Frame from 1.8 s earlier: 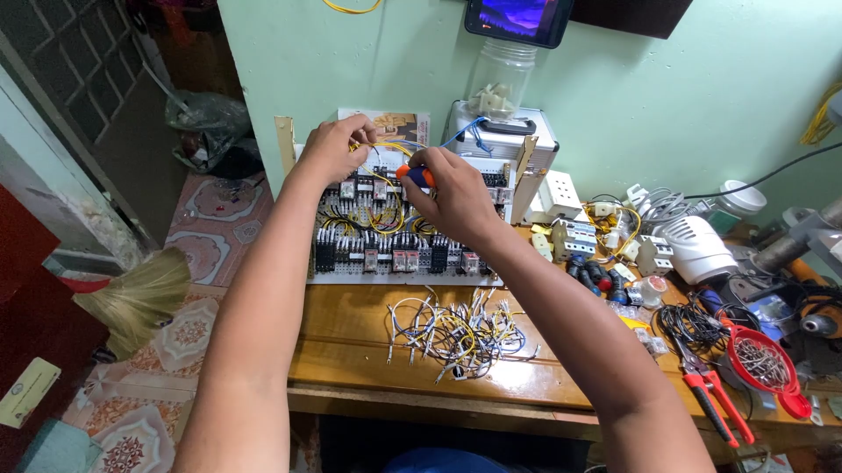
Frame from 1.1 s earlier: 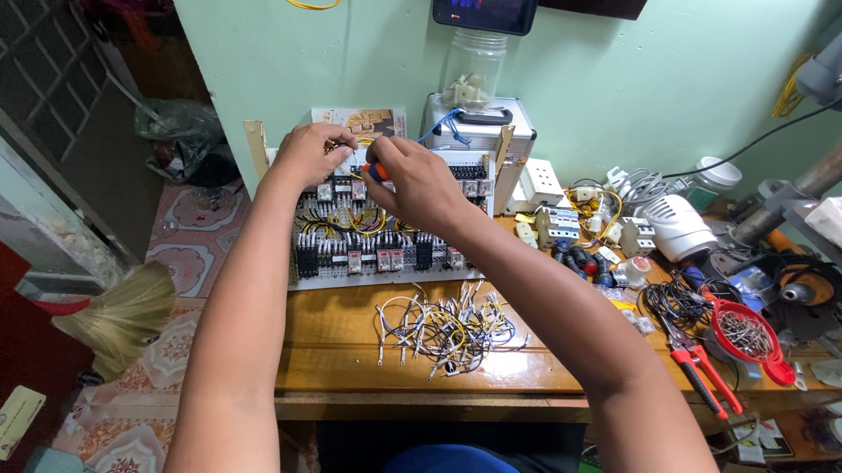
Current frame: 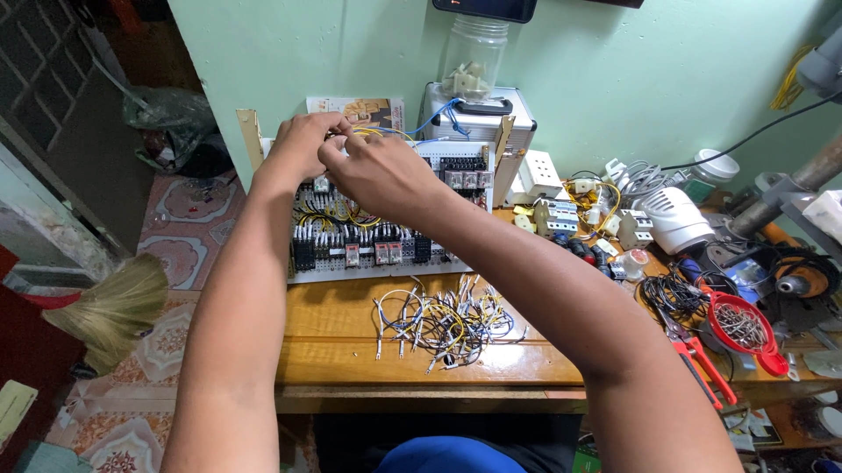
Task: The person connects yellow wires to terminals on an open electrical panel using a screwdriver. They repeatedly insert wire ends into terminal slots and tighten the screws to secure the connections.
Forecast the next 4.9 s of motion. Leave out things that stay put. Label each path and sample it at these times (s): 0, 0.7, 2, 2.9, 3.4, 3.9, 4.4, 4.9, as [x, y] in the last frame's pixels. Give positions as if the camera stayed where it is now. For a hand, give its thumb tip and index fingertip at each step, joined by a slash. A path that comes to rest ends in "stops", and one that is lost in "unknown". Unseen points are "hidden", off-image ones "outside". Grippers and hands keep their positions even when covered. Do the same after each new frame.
long yellow wire: [367, 130] [366, 128] hidden [329, 136] [337, 133] [347, 132] [358, 132] [368, 132]
left hand: [339, 139]/[347, 138] [342, 147]/[337, 125] [334, 119]/[334, 122] [320, 108]/[323, 115] stops
right hand: [333, 164]/[337, 156] [348, 166]/[330, 161] [351, 168]/[337, 142] [370, 167]/[354, 145] [354, 145]/[366, 133] [326, 156]/[331, 142] [317, 157]/[311, 132] [319, 185]/[294, 162]

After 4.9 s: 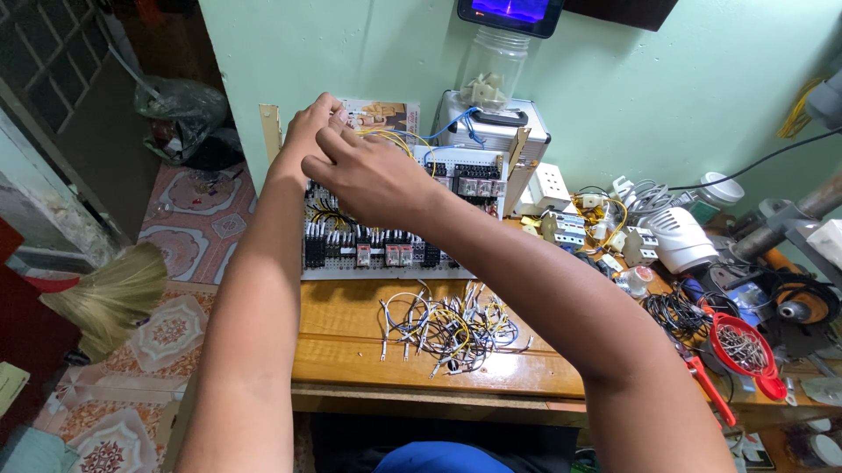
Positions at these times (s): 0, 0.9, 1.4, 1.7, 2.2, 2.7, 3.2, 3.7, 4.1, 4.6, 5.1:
left hand: [345, 110]/[342, 116] [342, 113]/[335, 121] [339, 110]/[333, 120] [342, 113]/[339, 118] [344, 109]/[341, 118] [327, 113]/[338, 115] [338, 101]/[334, 112] [340, 112]/[338, 117] [339, 109]/[336, 111] [334, 116]/[334, 113] [337, 108]/[334, 111]
right hand: [338, 184]/[315, 159] [338, 158]/[321, 153] [325, 166]/[308, 168] [322, 184]/[302, 182] [316, 192]/[305, 179] [323, 173]/[301, 170] [334, 166]/[310, 153] [332, 168]/[317, 161] [333, 171]/[312, 154] [333, 169]/[320, 148] [314, 168]/[326, 148]

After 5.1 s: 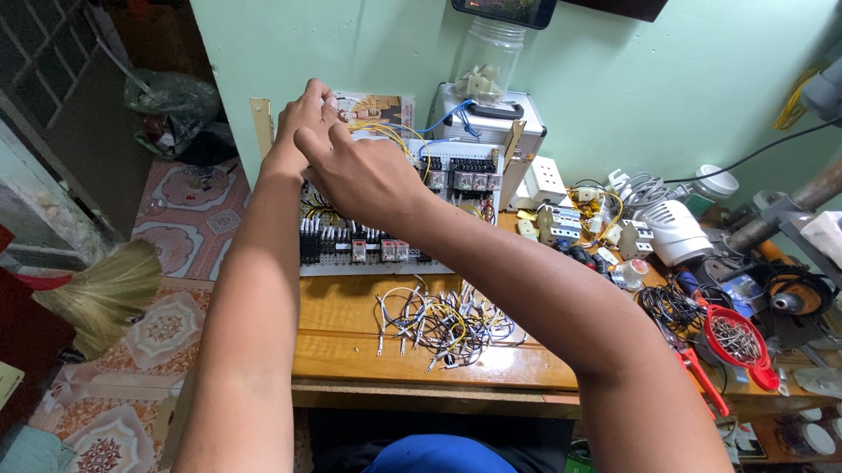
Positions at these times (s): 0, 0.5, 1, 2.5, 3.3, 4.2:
orange and blue screwdriver: hidden hidden [322, 182] [540, 313] [536, 315] [438, 184]
left hand: [330, 101]/[327, 104] [331, 101]/[329, 104] [329, 102]/[326, 105] [456, 298]/[455, 295] [339, 125]/[333, 129] [350, 131]/[338, 138]
right hand: [307, 163]/[318, 142] [336, 164]/[326, 158] [324, 173]/[329, 165] [550, 314]/[549, 306] [547, 314]/[545, 308] [436, 190]/[447, 169]

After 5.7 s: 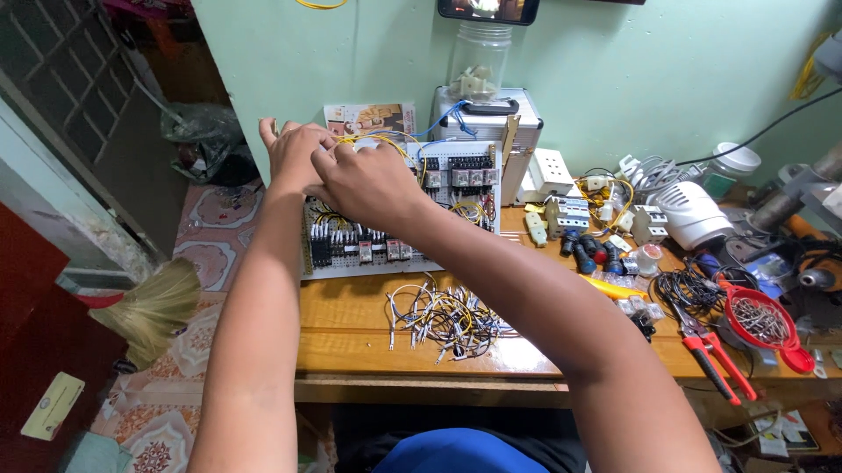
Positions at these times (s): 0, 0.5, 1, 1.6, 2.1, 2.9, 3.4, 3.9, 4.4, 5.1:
left hand: [335, 152]/[338, 154] [323, 150]/[334, 148] [330, 146]/[322, 150] [318, 135]/[321, 142] [328, 143]/[322, 151] [326, 130]/[329, 143] [321, 139]/[322, 142] [333, 148]/[330, 152] [330, 149]/[329, 151] [339, 142]/[329, 152]
right hand: [315, 183]/[328, 159] [328, 173]/[315, 172] [325, 172]/[298, 172] [317, 179]/[302, 178] [319, 175]/[308, 166] [321, 180]/[305, 168] [330, 179]/[307, 162] [324, 178]/[309, 168] [326, 180]/[318, 176] [568, 270]/[564, 264]

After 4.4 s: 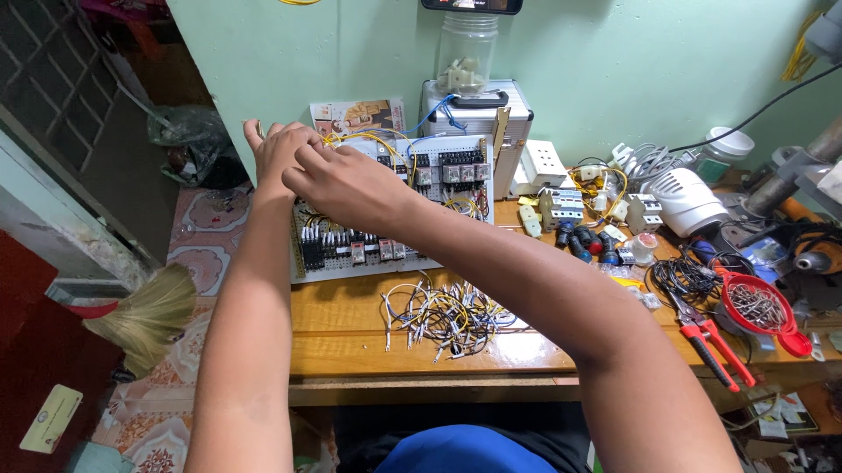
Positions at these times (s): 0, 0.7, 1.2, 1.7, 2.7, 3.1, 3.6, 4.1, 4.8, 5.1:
orange and blue screwdriver: hidden [544, 258] [558, 301] [559, 299] [554, 302] stops
short wire with white ends: hidden hidden hidden [321, 135] [332, 174] [353, 237] [450, 308] hidden hidden hidden
left hand: [316, 144]/[315, 146] [324, 136]/[314, 146] [307, 139]/[309, 152] [323, 150]/[321, 149] [322, 179]/[322, 177] [350, 244]/[337, 254] [453, 320]/[444, 323] [453, 309]/[454, 288] [380, 207]/[369, 183] [392, 210]/[382, 187]
right hand: [310, 176]/[301, 171] [559, 257]/[555, 251] [573, 299]/[570, 299] [573, 296]/[570, 297] [568, 298]/[565, 298] stops

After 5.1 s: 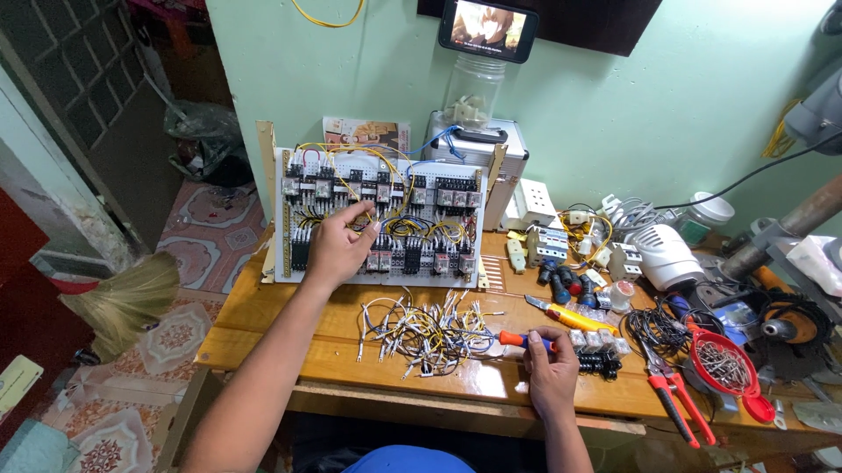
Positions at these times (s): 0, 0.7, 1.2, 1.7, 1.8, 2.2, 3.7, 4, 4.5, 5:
orange and blue screwdriver: [520, 340] [517, 341] [516, 341] [516, 341] [516, 341] [515, 341] [516, 342] [516, 341] [516, 341] [515, 322]
left hand: [377, 226]/[371, 204] [361, 165]/[368, 140] [311, 134]/[324, 132] [325, 152]/[322, 135] [328, 150]/[328, 141] [332, 139]/[327, 143] [319, 153]/[328, 150] [328, 159]/[325, 151] [329, 160]/[331, 149] [331, 160]/[335, 151]

